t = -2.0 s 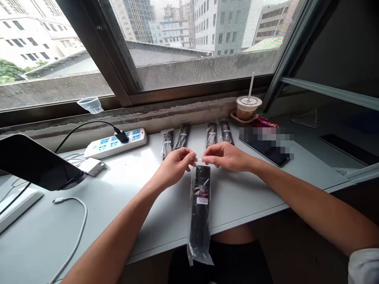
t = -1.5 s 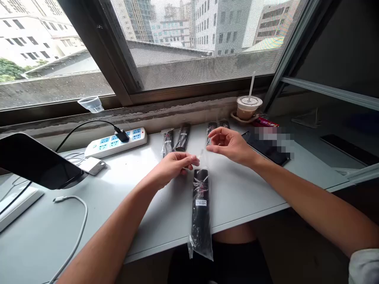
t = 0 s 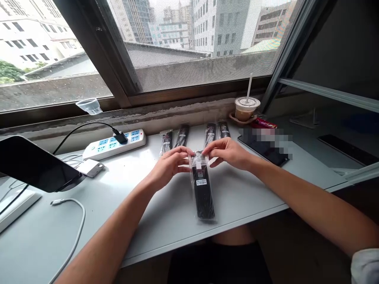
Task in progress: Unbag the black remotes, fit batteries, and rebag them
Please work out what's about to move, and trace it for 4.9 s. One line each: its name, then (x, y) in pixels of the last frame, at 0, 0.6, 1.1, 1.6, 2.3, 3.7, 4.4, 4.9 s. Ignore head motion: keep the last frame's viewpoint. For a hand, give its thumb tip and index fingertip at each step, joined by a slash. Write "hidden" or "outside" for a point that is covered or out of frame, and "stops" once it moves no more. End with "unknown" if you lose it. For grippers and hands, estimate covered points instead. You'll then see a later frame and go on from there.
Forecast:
black remote in clear bag: (203, 188) (198, 157) (202, 137) (198, 131) stops
black remote: (182, 136) (182, 136) (182, 136) (182, 136) (177, 126) (197, 154) (200, 141) (199, 153)
clear plastic bag: (182, 136) (182, 136) (182, 136) (182, 136) (180, 128) (185, 157) (181, 170) (180, 186)
left hand: (192, 154)/(193, 156) (194, 144)/(188, 136) (197, 128)/(198, 124) (186, 147)/(181, 141) (152, 109)/(152, 101) (164, 164)/(171, 159) (188, 178)/(191, 162) (186, 162)/(200, 155)
right hand: (208, 155)/(202, 155) (211, 139)/(207, 141) (213, 136)/(209, 139) (212, 137)/(209, 139) (208, 136)/(200, 143) (207, 157)/(207, 152) (204, 155)/(199, 140) (201, 158)/(195, 149)

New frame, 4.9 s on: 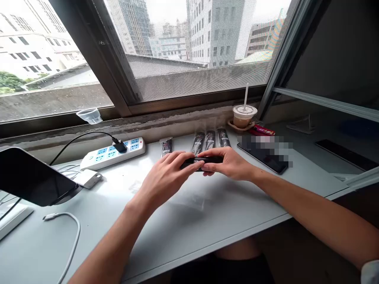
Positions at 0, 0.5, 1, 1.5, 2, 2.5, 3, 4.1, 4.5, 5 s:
black remote: (200, 162) (194, 160) (172, 157) (174, 160) (176, 160) (176, 159) (185, 160) (199, 149) (211, 148) (211, 150)
clear plastic bag: (184, 198) (184, 198) (184, 198) (184, 198) (184, 198) (184, 198) (184, 198) (184, 198) (185, 192) (178, 179)
black battery cover: hidden (205, 159) (200, 156) (202, 153) (204, 153) (204, 152) (202, 156) (217, 159) (209, 165) (205, 165)
left hand: (187, 170)/(201, 163) (179, 168)/(197, 159) (166, 165)/(173, 152) (166, 167)/(172, 155) (169, 167)/(174, 154) (170, 167)/(174, 155) (174, 168)/(181, 155) (193, 181)/(200, 162) (176, 196)/(188, 177) (183, 189)/(190, 167)
right hand: (203, 167)/(196, 157) (203, 165)/(199, 155) (209, 159)/(209, 160) (210, 160)/(206, 151) (210, 160)/(204, 148) (211, 158)/(205, 147) (208, 152)/(203, 152) (209, 152)/(209, 150) (213, 156)/(213, 124) (209, 155)/(218, 125)

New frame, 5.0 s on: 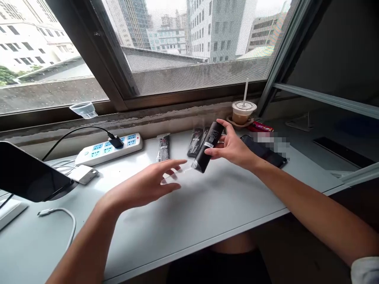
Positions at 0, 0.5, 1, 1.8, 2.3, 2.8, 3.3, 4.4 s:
black remote: (208, 146) (203, 153) (197, 167) (194, 226) (194, 221) (194, 219) (192, 207) (183, 170)
clear plastic bag: (175, 175) (161, 210) (188, 224) (193, 226) (193, 220) (193, 219) (192, 204) (182, 168)
left hand: (180, 185)/(187, 163) (194, 179)/(196, 159) (193, 163)/(192, 170) (196, 160)/(193, 164) (194, 158)/(189, 153) (197, 167)/(196, 171) (189, 153)/(190, 154) (187, 151)/(179, 147)
right hand: (207, 151)/(216, 121) (199, 164)/(217, 128) (201, 167)/(197, 137) (200, 174)/(201, 176) (202, 169)/(195, 167) (202, 163)/(206, 162) (200, 165)/(192, 170) (206, 155)/(199, 154)

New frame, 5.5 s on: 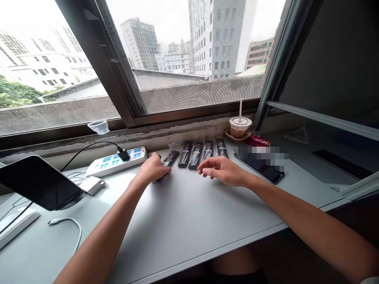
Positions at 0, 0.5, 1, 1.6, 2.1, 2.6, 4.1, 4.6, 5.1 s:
black remote: (166, 165) (167, 164) (175, 164) (180, 171) (185, 176) (189, 174) (194, 164) (191, 171) (188, 171)
clear plastic bag: (168, 163) (172, 163) (179, 166) (180, 171) (167, 168) (170, 175) (184, 192) stops
black battery cover: hidden hidden hidden hidden hidden hidden (212, 162) (208, 169) (206, 169)
left hand: (168, 168)/(161, 159) (166, 169)/(161, 157) (157, 149)/(158, 145) (154, 145)/(156, 136) (140, 143)/(141, 136) (171, 181)/(179, 167) (185, 179)/(193, 167) (183, 178)/(193, 166) (178, 177)/(184, 165)
right hand: (203, 172)/(199, 172) (201, 165)/(202, 152) (201, 168)/(195, 163) (202, 179)/(192, 180) (204, 191)/(201, 187) (205, 182)/(204, 174) (201, 167)/(200, 160) (199, 174)/(195, 164) (201, 173)/(201, 166)

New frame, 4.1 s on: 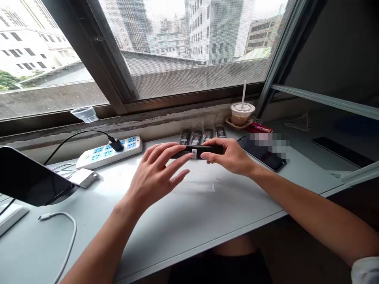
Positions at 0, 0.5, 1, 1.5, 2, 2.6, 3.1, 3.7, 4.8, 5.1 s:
black remote: (195, 152) (191, 161) (187, 161) (170, 157) (172, 159) (173, 159) (173, 159) (189, 164) (209, 148) (208, 144)
clear plastic bag: (191, 186) (191, 186) (191, 186) (191, 186) (191, 186) (191, 186) (191, 186) (191, 186) (182, 175) (178, 174)
black battery cover: (213, 151) (208, 158) (206, 158) (203, 153) (203, 153) (203, 151) (203, 150) (205, 162) (207, 164) (202, 159)
left hand: (184, 169)/(192, 157) (182, 169)/(193, 156) (176, 168)/(183, 154) (163, 164)/(167, 152) (166, 167)/(170, 154) (166, 166)/(169, 154) (166, 166)/(170, 154) (180, 173)/(191, 159) (182, 182)/(189, 166) (187, 182)/(192, 161)
right hand: (201, 156)/(199, 149) (199, 164)/(194, 153) (202, 163)/(200, 155) (208, 159)/(205, 158) (208, 162)/(198, 144) (209, 159)/(200, 139) (208, 156)/(200, 142) (201, 155)/(200, 159) (208, 153)/(218, 121) (206, 148)/(219, 121)

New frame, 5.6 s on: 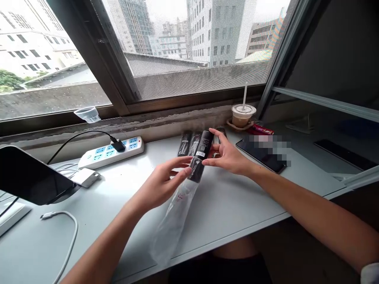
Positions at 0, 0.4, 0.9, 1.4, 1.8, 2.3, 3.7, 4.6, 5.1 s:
black remote: (201, 156) (199, 172) (203, 220) (203, 225) (203, 225) (203, 225) (196, 202) (181, 194) (181, 191)
clear plastic bag: (176, 213) (195, 224) (203, 225) (203, 225) (202, 225) (203, 225) (196, 202) (181, 194) (180, 191)
left hand: (192, 171)/(195, 159) (195, 168)/(196, 167) (196, 167)/(191, 171) (194, 163)/(191, 164) (197, 168)/(194, 166) (195, 166)/(193, 164) (198, 187)/(189, 197) (185, 177)/(179, 184) (186, 177)/(180, 176)
right hand: (203, 163)/(209, 130) (203, 165)/(198, 141) (200, 171)/(200, 172) (200, 170)/(202, 168) (201, 169)/(205, 167) (201, 170)/(195, 169) (209, 169)/(193, 172) (199, 186)/(189, 174) (199, 184)/(187, 174)

